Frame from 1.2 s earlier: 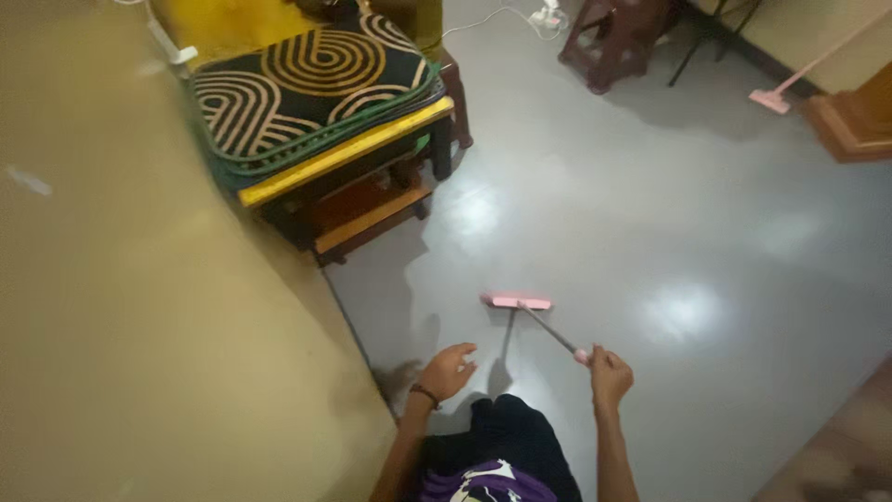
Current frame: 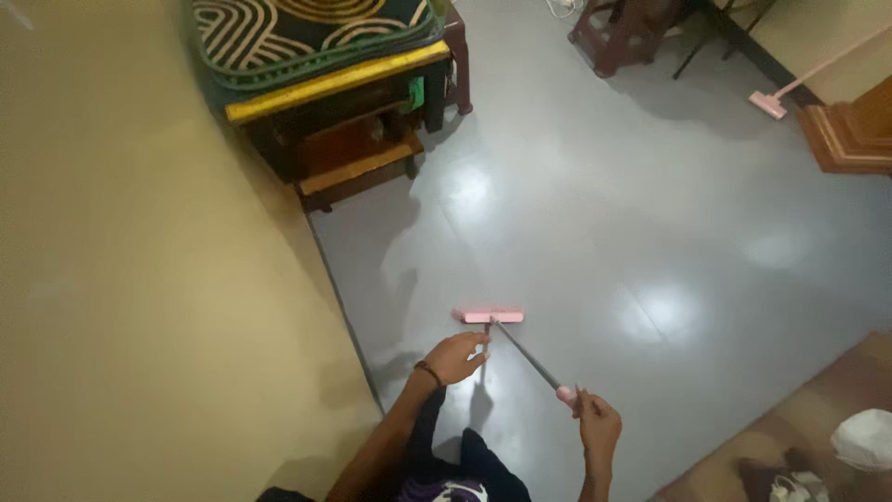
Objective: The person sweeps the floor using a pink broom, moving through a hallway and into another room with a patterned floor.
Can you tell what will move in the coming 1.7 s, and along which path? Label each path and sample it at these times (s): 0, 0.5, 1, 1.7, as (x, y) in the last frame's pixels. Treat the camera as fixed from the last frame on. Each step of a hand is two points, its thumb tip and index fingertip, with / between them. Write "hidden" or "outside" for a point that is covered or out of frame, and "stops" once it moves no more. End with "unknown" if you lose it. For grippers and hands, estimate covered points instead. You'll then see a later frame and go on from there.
pink broom with gray handle: (502, 328) (496, 324) (469, 267) (447, 235)
left hand: (485, 355)/(487, 339) (501, 371)/(503, 353) (455, 311)/(458, 297) (454, 311)/(458, 274)
right hand: (579, 389)/(572, 407) (555, 396)/(555, 403) (525, 318)/(520, 325) (464, 283)/(464, 286)

